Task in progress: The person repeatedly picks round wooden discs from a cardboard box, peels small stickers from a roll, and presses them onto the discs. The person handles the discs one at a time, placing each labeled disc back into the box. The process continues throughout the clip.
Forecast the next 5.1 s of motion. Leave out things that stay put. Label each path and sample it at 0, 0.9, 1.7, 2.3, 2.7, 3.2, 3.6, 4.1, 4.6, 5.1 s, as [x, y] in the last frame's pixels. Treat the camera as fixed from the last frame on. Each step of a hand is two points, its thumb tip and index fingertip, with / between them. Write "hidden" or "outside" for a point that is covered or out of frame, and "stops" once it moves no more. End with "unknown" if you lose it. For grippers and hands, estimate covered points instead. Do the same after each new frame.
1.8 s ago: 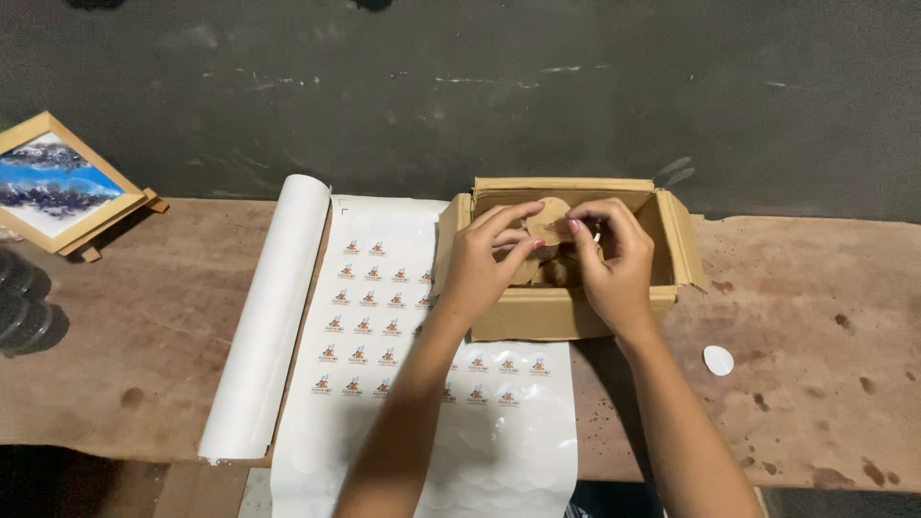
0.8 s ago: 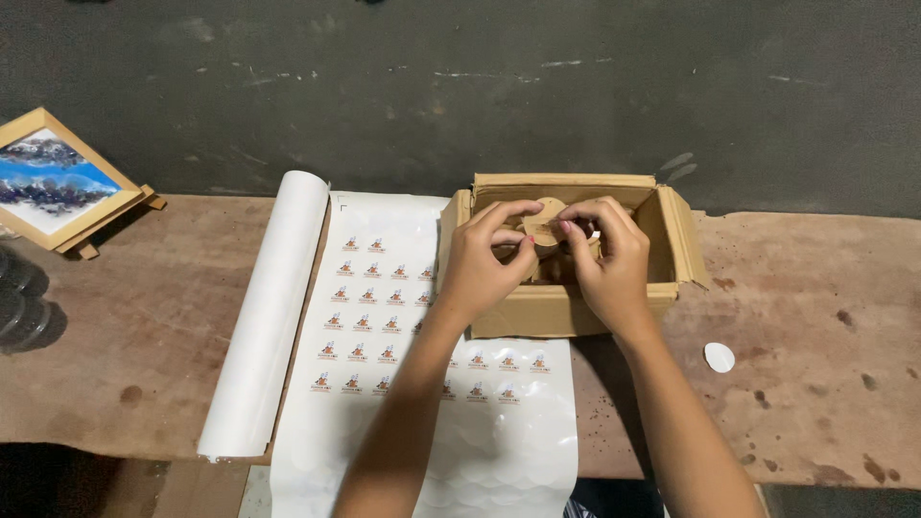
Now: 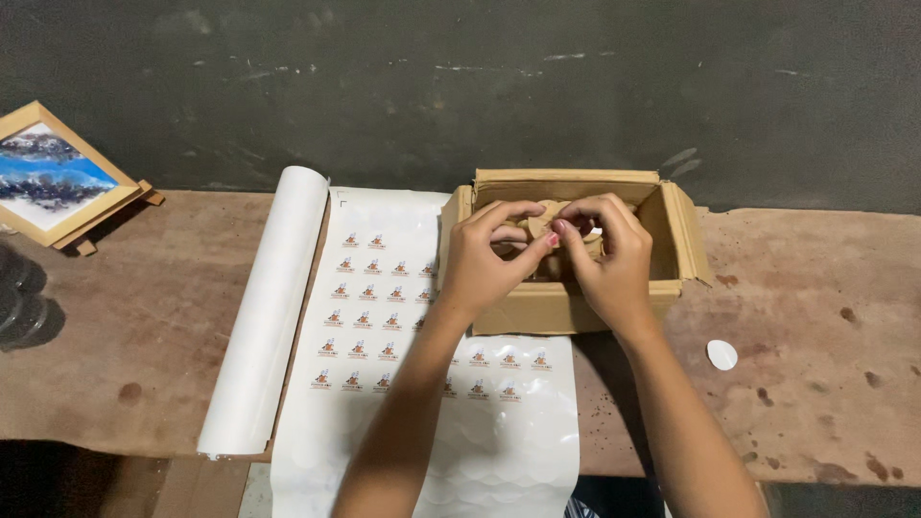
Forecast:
round wooden disc: [548, 220] [554, 220] [569, 236] [579, 246] stops
small printed sticker: [550, 226] [555, 221] [571, 237] [581, 247] stops
left hand: [547, 239]/[543, 209] [543, 233]/[548, 203] [507, 242]/[508, 238] [520, 220]/[518, 222] [520, 225]/[508, 189] [518, 225]/[514, 197] stops
right hand: [558, 220]/[562, 219] [578, 212]/[572, 204] [590, 207]/[586, 191] [516, 391]/[512, 378] [514, 394]/[507, 378] [513, 393]/[505, 376] [511, 394]/[504, 380] [512, 397]/[496, 384] stops

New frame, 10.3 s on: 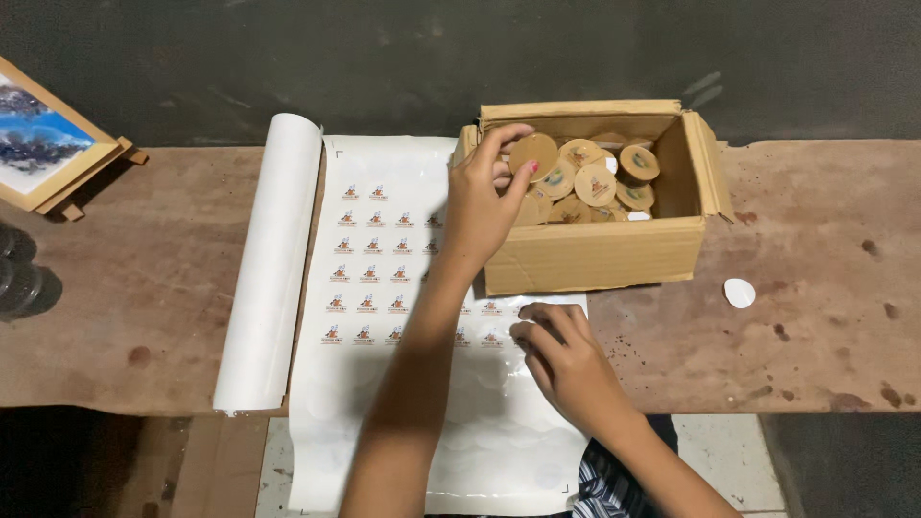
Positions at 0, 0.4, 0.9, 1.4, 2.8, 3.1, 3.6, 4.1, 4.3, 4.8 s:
small printed sticker: hidden [521, 338] [604, 219] [561, 148] [555, 149] [553, 149] stops
left hand: [531, 164]/[530, 133] [531, 164]/[529, 132] [529, 159]/[528, 118] [517, 160]/[516, 110] [523, 155]/[537, 136] stops
right hand: [526, 343]/[516, 333] [523, 344]/[517, 337] [606, 229]/[622, 196] [575, 137]/[594, 120] [566, 151]/[572, 126] [564, 150]/[571, 129] [564, 153]/[568, 136] stops

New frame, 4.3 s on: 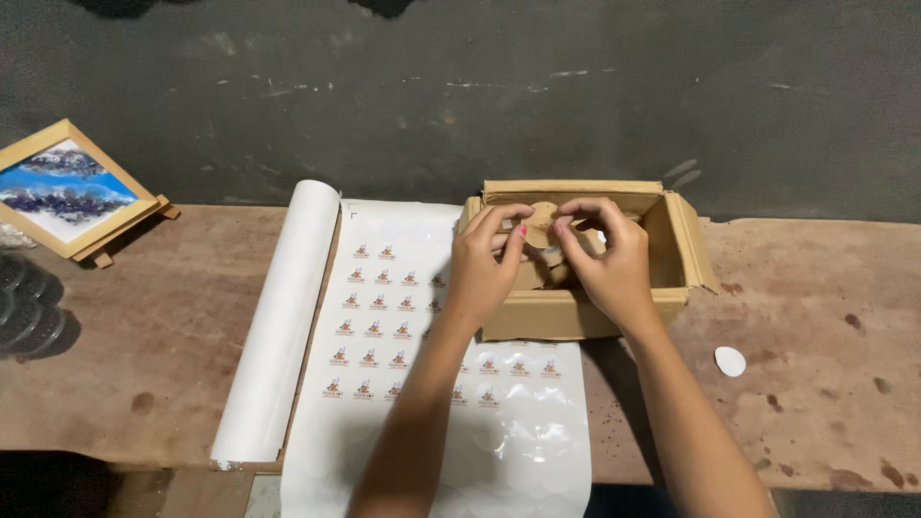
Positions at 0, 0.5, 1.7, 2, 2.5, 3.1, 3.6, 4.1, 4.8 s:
round wooden disc: [541, 224] [542, 226] [545, 246] [545, 244] [547, 236] [573, 275] hidden hidden hidden
round wooden disc: hidden hidden hidden hidden hidden hidden hidden [533, 231] [518, 217]
left hand: [519, 228]/[531, 211] [522, 227]/[533, 213] [541, 239]/[534, 230] [535, 233]/[543, 229] [535, 236]/[537, 219] [544, 255]/[549, 215] [483, 223]/[500, 195] [529, 236]/[531, 213] [501, 224]/[511, 199]
right hand: [556, 225]/[562, 212] [556, 226]/[559, 213] [542, 246]/[552, 230] [549, 237]/[551, 228] [551, 229]/[556, 209] [617, 334]/[671, 288] [512, 255]/[528, 233] [550, 219]/[549, 213] [501, 398]/[484, 387]

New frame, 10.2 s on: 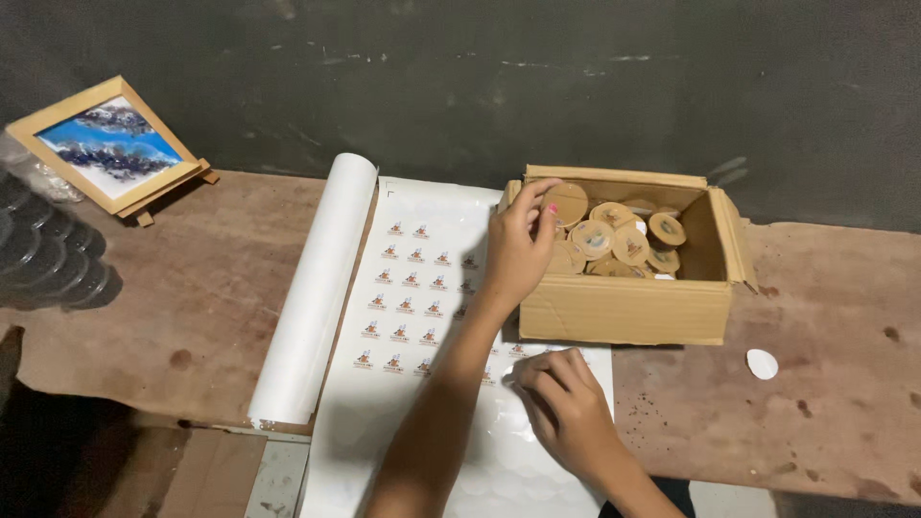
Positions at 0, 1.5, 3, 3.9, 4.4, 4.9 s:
round wooden disc: [566, 204] [580, 201] [580, 205] [583, 205] [587, 205] [577, 227]
small printed sticker: [509, 380] [595, 202] [585, 208] [586, 209] [588, 207] hidden
left hand: [547, 209]/[559, 183] [573, 230]/[569, 188] [583, 232]/[574, 188] [570, 222]/[572, 178] [578, 223]/[583, 193] [574, 208]/[573, 206]
right hand: [518, 384]/[517, 379] [604, 197]/[612, 187] [593, 206]/[601, 196] [592, 209]/[596, 202] [605, 202]/[614, 196] [578, 219]/[581, 201]

